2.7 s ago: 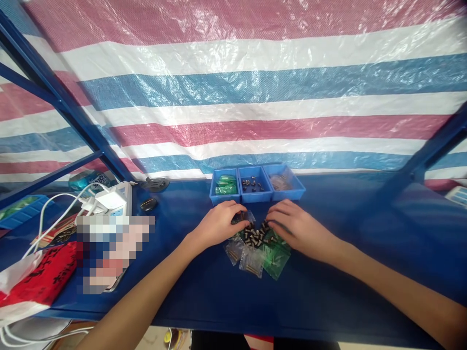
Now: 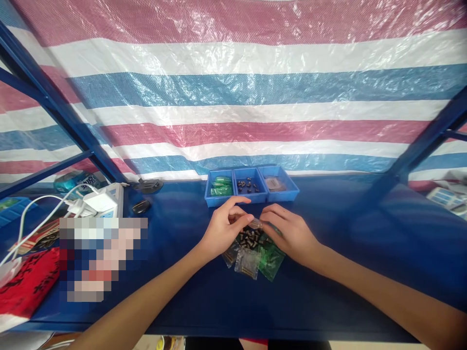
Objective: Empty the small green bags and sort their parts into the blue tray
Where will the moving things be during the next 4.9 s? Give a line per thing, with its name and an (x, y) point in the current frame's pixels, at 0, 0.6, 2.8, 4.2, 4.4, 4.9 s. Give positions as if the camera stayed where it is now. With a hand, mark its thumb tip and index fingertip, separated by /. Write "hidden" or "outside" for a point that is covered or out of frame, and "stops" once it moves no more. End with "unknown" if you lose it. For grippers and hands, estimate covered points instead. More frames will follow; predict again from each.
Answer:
small clear bag of resistors: (255, 223) (254, 219) (275, 184) stops
left hand: (253, 214)/(252, 204) (251, 212)/(249, 217) (206, 246)/(212, 220) (248, 215)/(251, 213) (258, 224)/(256, 221) (261, 222)/(255, 220)
right hand: (265, 222)/(260, 224) (265, 222)/(253, 217) (266, 224)/(261, 225) (265, 219)/(258, 220) stops

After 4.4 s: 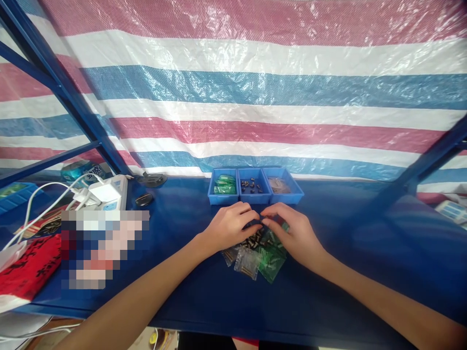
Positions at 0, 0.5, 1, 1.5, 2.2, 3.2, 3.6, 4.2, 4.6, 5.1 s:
small black capacitor: (260, 219) (261, 218) (261, 217) (262, 216) (264, 215) (264, 217) (263, 216) (262, 198) hidden hidden
left hand: (261, 225)/(258, 221) (263, 222)/(258, 220) (264, 221)/(258, 219) (263, 219)/(264, 215) (262, 216)/(263, 222) (265, 223)/(263, 217) (263, 217)/(257, 223) (254, 205)/(247, 212) (246, 209)/(245, 210) (241, 221)/(241, 220)
right hand: (267, 218)/(262, 219) (269, 217)/(262, 219) (263, 216)/(263, 224) (263, 217)/(261, 226) (269, 218)/(265, 216) (266, 216)/(267, 227) (266, 222)/(263, 222) (265, 200)/(261, 198) (268, 217)/(261, 214) (262, 233)/(255, 231)

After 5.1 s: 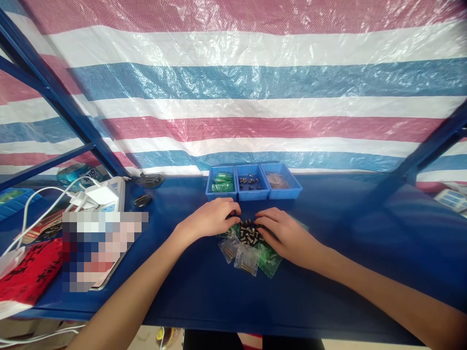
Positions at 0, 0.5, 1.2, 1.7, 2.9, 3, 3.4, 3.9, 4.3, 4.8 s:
small green bag of parts: (232, 231) (231, 229) (244, 215) (259, 218) (259, 208) (260, 210) (258, 210) (261, 213) (263, 211) (263, 209)
left hand: (240, 218)/(239, 217) (236, 224)/(234, 219) (247, 201)/(247, 202) (250, 196)/(255, 209) (255, 205)/(259, 194) (255, 205)/(261, 194) (253, 202)/(255, 203) (255, 206)/(254, 206) (256, 204)/(256, 205) (254, 203)/(252, 210)
right hand: (261, 229)/(253, 228) (259, 230)/(252, 229) (261, 227)/(252, 209) (269, 219)/(263, 222) (266, 210)/(267, 228) (267, 210)/(269, 230) (265, 213)/(273, 230) (277, 215)/(262, 209) (273, 211)/(266, 210) (268, 209)/(277, 224)

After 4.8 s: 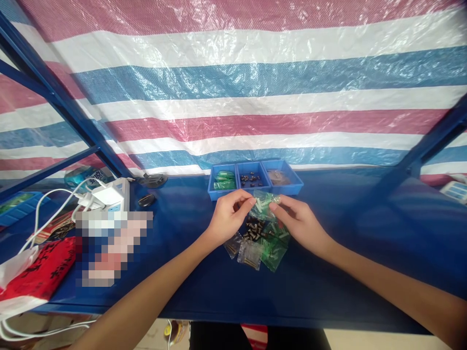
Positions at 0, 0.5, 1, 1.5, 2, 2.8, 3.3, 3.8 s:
small green bag of parts: (264, 204) (266, 205) (262, 201) (259, 200) (251, 192) (223, 179) stops
left hand: (255, 199)/(254, 206) (262, 212)/(258, 199) (258, 207)/(262, 205) (259, 202)/(245, 204) (249, 198)/(249, 198) (225, 187)/(224, 189) (248, 211)/(246, 209) (245, 210)/(251, 213)
right hand: (269, 205)/(278, 219) (272, 199)/(286, 218) (270, 204)/(265, 209) (270, 204)/(270, 198) (263, 195)/(257, 191) (229, 183)/(229, 186) (264, 215)/(258, 214) (262, 218)/(256, 220)

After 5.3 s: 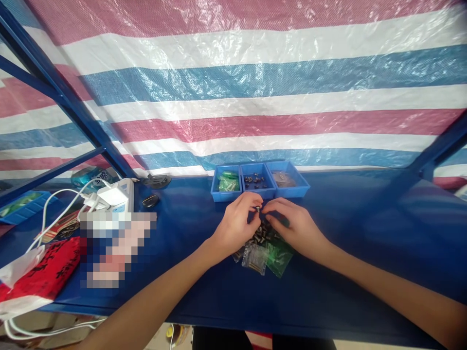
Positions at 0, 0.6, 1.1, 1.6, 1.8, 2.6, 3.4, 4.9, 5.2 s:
small black capacitor: (258, 208) (264, 209) (268, 212) (268, 211) (267, 213) (267, 211) (260, 187) hidden hidden
small black capacitor: hidden hidden hidden hidden hidden hidden hidden (256, 219) (269, 216)
left hand: (258, 214)/(264, 205) (262, 207)/(266, 204) (273, 214)/(269, 214) (271, 214)/(271, 211) (268, 214)/(270, 213) (268, 216)/(270, 216) (250, 199)/(255, 196) (259, 219)/(257, 220) (270, 216)/(269, 218)
right hand: (270, 215)/(263, 216) (271, 216)/(266, 214) (272, 215)/(269, 217) (270, 213)/(272, 219) (268, 215)/(271, 218) (266, 214)/(268, 210) (263, 190)/(260, 189) (273, 224)/(263, 222) (275, 220)/(269, 219)

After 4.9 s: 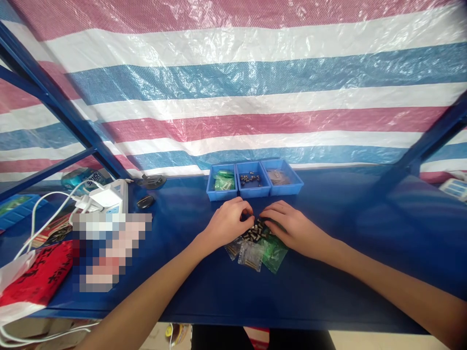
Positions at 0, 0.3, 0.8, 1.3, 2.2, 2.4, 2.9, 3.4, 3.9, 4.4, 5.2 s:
small black capacitor: (252, 217) (263, 214) (267, 214) (266, 213) (268, 214) (267, 218) (267, 213) (267, 215) (268, 211) (265, 210) (253, 179)
left hand: (255, 217)/(252, 218) (265, 214)/(263, 216) (266, 212)/(267, 221) (263, 211)/(264, 220) (265, 216)/(265, 217) (263, 215)/(263, 221) (266, 217)/(267, 215) (266, 215)/(261, 225) (264, 218)/(270, 209) (264, 208)/(266, 212) (245, 201)/(247, 200)
right hand: (268, 222)/(258, 220) (270, 218)/(264, 217) (270, 218)/(266, 219) (271, 218)/(267, 214) (268, 220)/(270, 229) (270, 220)/(276, 232) (272, 215)/(270, 223) (269, 218)/(267, 221) (271, 213)/(272, 222) (271, 217)/(266, 215) (256, 181)/(253, 175)

